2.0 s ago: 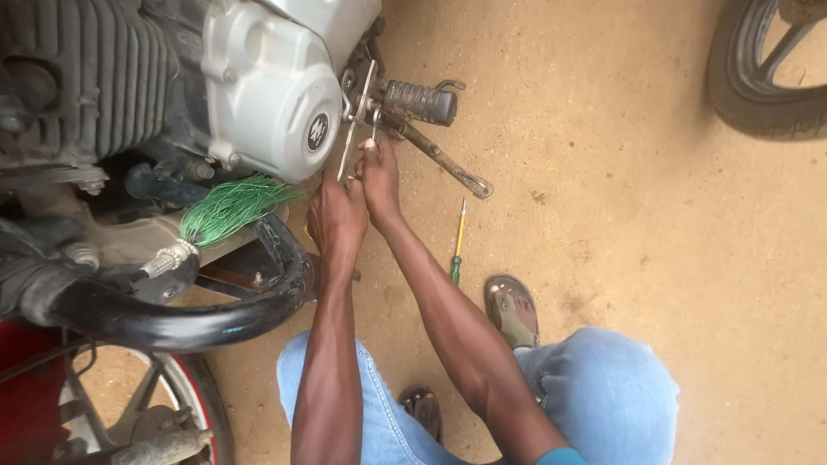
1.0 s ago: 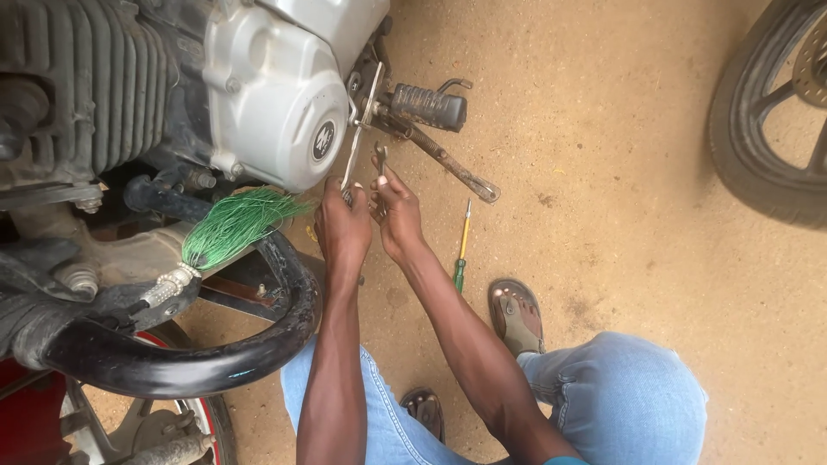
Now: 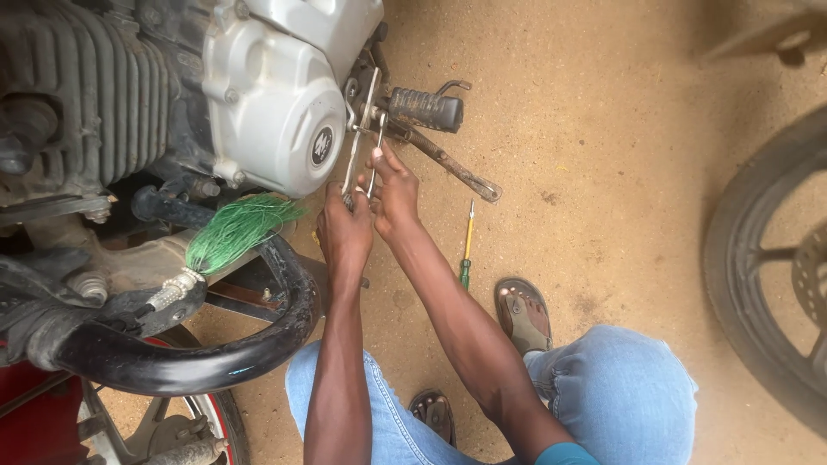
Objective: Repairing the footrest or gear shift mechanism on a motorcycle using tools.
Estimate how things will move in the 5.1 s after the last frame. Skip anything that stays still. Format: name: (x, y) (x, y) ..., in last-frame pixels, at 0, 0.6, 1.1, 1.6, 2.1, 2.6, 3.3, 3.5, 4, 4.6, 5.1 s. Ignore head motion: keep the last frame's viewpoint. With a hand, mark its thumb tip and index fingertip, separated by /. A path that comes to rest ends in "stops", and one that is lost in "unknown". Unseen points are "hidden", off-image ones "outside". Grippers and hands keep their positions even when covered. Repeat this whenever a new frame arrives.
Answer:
silver ring spanner: (376, 155) (383, 149) (381, 150) (374, 158) (374, 155) (410, 175) (397, 151) (400, 150) (397, 155) (399, 154) (395, 147)
left hand: (361, 190)/(352, 190) (364, 195)/(344, 189) (365, 194)/(347, 189) (359, 190)/(346, 190) (363, 197)/(357, 195) (383, 182)/(376, 184) (385, 180)/(381, 181) (384, 179)/(380, 181) (385, 182)/(379, 180) (385, 181)/(378, 177) (378, 182)/(377, 177)
right hand: (374, 156)/(375, 137) (378, 147)/(378, 132) (378, 145)/(388, 128) (374, 143)/(370, 154) (377, 140)/(376, 144) (411, 173)/(399, 187) (403, 138)/(387, 163) (406, 138)/(393, 163) (400, 135)/(391, 157) (402, 124)/(394, 140) (394, 124)/(387, 142)

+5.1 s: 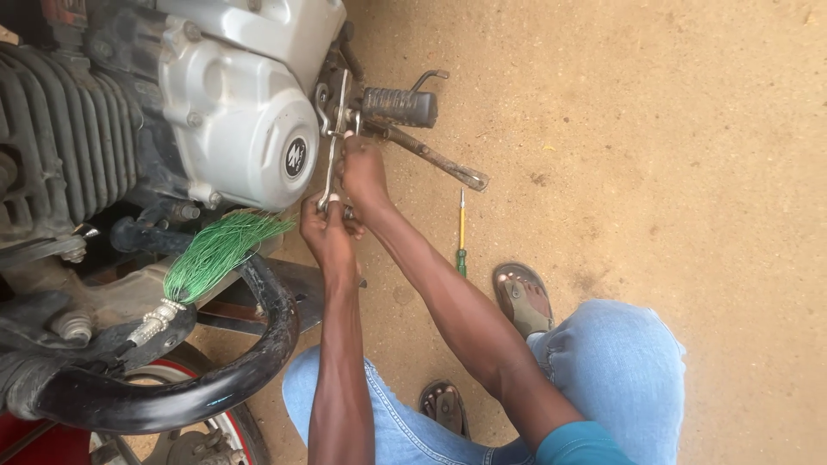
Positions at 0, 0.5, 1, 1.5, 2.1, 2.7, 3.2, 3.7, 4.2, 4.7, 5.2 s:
silver ring spanner: (353, 160) (360, 161) (362, 161) (386, 192) (332, 184) (334, 191) (325, 189) (319, 184) (310, 183) stops
left hand: (336, 199)/(336, 194) (344, 199)/(339, 192) (346, 200)/(343, 192) (337, 215)/(352, 212) (344, 225)/(327, 205) (325, 240)/(316, 206) (313, 226)/(294, 215) (311, 221)/(294, 200) (299, 216)/(285, 203) (299, 217)/(289, 207) (299, 213)/(283, 193)
right hand: (348, 135)/(343, 155) (355, 144)/(356, 167) (356, 147)/(358, 153) (386, 185)/(375, 188) (330, 188)/(323, 185) (332, 183)/(323, 180) (331, 180)/(315, 163) (321, 172)/(311, 167) (309, 183)/(303, 184) stops

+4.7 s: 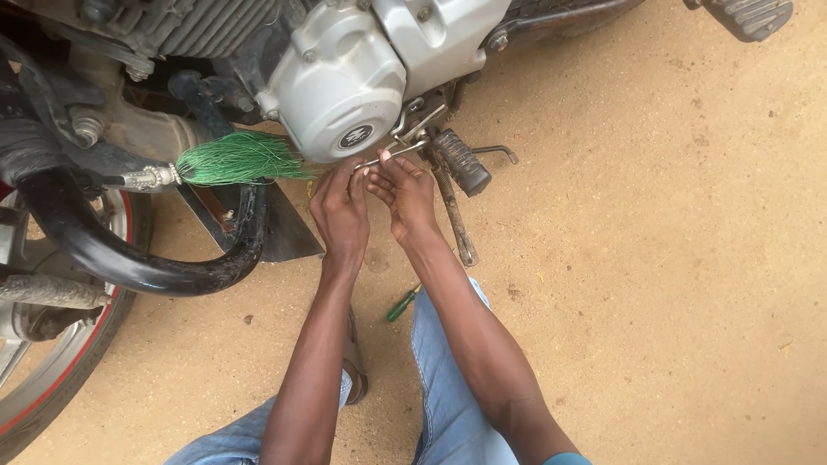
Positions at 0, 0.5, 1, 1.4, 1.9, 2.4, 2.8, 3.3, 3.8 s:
silver ring spanner: (388, 155) (384, 153) (403, 146) (393, 157) (390, 161) (388, 167) (385, 175) (386, 175) (383, 191)
left hand: (360, 170)/(360, 157) (360, 167)/(364, 144) (376, 168)/(381, 141) (366, 161)/(368, 158) (356, 189)/(364, 165) (354, 195)/(355, 181) (355, 196)/(355, 182) (355, 198)/(352, 191) (358, 219)/(357, 209)
right hand: (384, 153)/(375, 154) (386, 152)/(374, 152) (382, 151)/(365, 154) (383, 150)/(362, 158) (375, 165)/(363, 171) (374, 167)/(367, 165) (370, 175)/(359, 172) (370, 179)/(380, 165) (368, 196)/(371, 191)

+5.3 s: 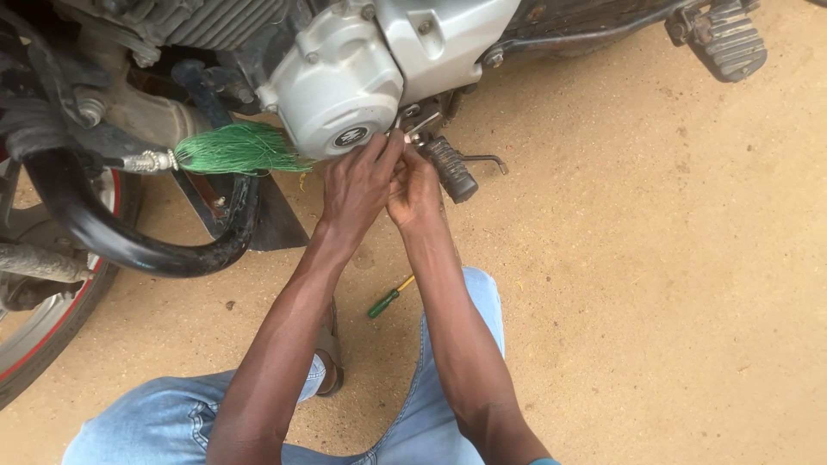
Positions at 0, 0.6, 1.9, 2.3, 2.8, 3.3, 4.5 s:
silver ring spanner: (398, 145) (387, 158) (386, 159) (398, 167) (414, 154) (419, 150) (411, 144)
left hand: (382, 157)/(393, 133) (357, 183)/(362, 155) (356, 181)/(363, 164) (378, 193)/(377, 167) (405, 184)/(397, 152) (387, 177)/(393, 161) (390, 152)/(390, 140)
right hand: (402, 144)/(390, 138) (386, 153)/(381, 154) (376, 164)/(371, 159) (380, 168)/(366, 166) (397, 158)/(384, 151) (404, 165)/(410, 156) (404, 144)/(395, 143)

